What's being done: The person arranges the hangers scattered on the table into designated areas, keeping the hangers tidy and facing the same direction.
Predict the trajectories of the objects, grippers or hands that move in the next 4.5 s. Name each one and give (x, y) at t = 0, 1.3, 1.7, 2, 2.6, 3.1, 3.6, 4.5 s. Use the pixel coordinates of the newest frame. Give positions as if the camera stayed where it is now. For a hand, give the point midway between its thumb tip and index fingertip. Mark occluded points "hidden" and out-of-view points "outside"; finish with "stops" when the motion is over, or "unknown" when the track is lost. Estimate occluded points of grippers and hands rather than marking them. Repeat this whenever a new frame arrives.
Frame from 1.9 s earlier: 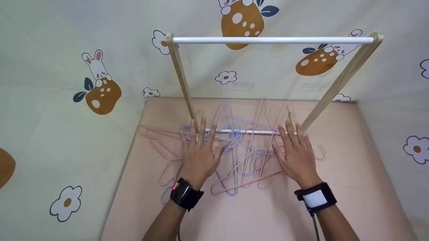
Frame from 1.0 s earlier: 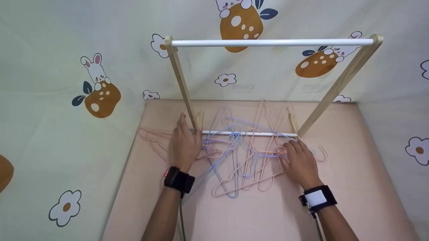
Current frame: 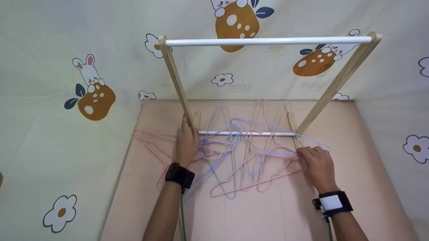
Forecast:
blue wire hanger: (276, 140) (303, 111) (321, 98) (334, 89) (336, 86) (334, 88) (330, 87) (330, 87)
right hand: (296, 155) (340, 129) (363, 118) (379, 114) (377, 108) (373, 109) (370, 112) (362, 113)

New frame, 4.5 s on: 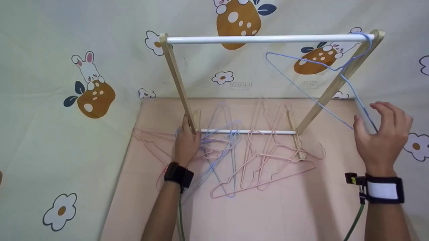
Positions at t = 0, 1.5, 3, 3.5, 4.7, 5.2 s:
blue wire hanger: (211, 155) (211, 155) (211, 155) (211, 155) (213, 161) (220, 164)
left hand: (190, 124) (192, 127) (188, 116) stops
right hand: (364, 111) (259, 132) (226, 136) (225, 137) (220, 162) (228, 157)

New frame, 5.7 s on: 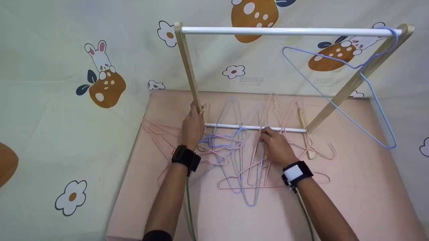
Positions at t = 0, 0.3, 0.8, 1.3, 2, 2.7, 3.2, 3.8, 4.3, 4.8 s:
blue wire hanger: (249, 153) (254, 151) (254, 151) (255, 147) (263, 136) (276, 120) (310, 96) (339, 79) (345, 74) (344, 75)
right hand: (259, 143) (260, 141) (240, 163) (244, 163) (267, 147) (298, 133) (336, 120) (368, 103) (373, 98) (372, 97)

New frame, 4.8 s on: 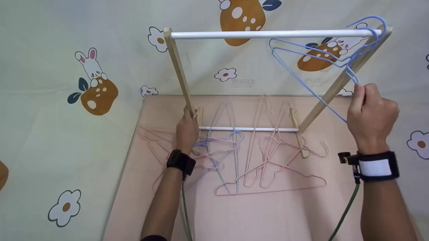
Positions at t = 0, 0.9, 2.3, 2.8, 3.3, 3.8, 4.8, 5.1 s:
blue wire hanger: (331, 74) (325, 82) stops
pink wire hanger: (269, 179) (269, 179) (269, 179) (269, 179) (269, 179) (269, 179) (274, 177) (281, 175)
right hand: (358, 94) (349, 98) (330, 101) (266, 134) (225, 165) (218, 172) (228, 172) (236, 172)

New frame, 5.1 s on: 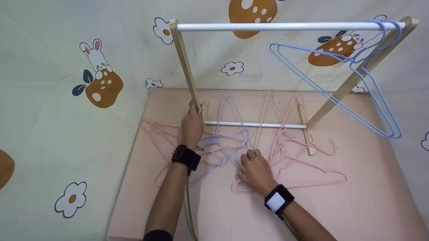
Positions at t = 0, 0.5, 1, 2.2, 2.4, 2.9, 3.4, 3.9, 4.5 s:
blue wire hanger: (235, 141) (241, 141) (253, 141) (276, 130) (276, 129) (282, 123) (285, 111) (282, 106) (296, 91)
pink wire hanger: (288, 173) (299, 173) (309, 173) (329, 175) stops
right hand: (240, 168) (251, 167) (265, 166) (287, 160) (288, 160) (292, 160) (289, 152) (286, 150) (308, 140)

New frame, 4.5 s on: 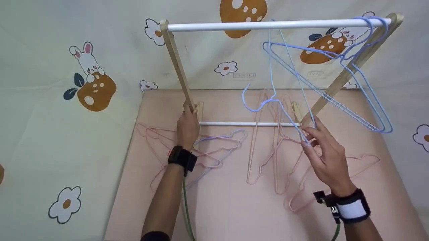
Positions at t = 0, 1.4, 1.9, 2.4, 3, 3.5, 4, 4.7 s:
blue wire hanger: (288, 88) (321, 72) (319, 75) (321, 77) stops
right hand: (302, 138) (354, 105) (349, 107) (356, 107) (363, 106) (315, 117) (254, 126) (237, 135)

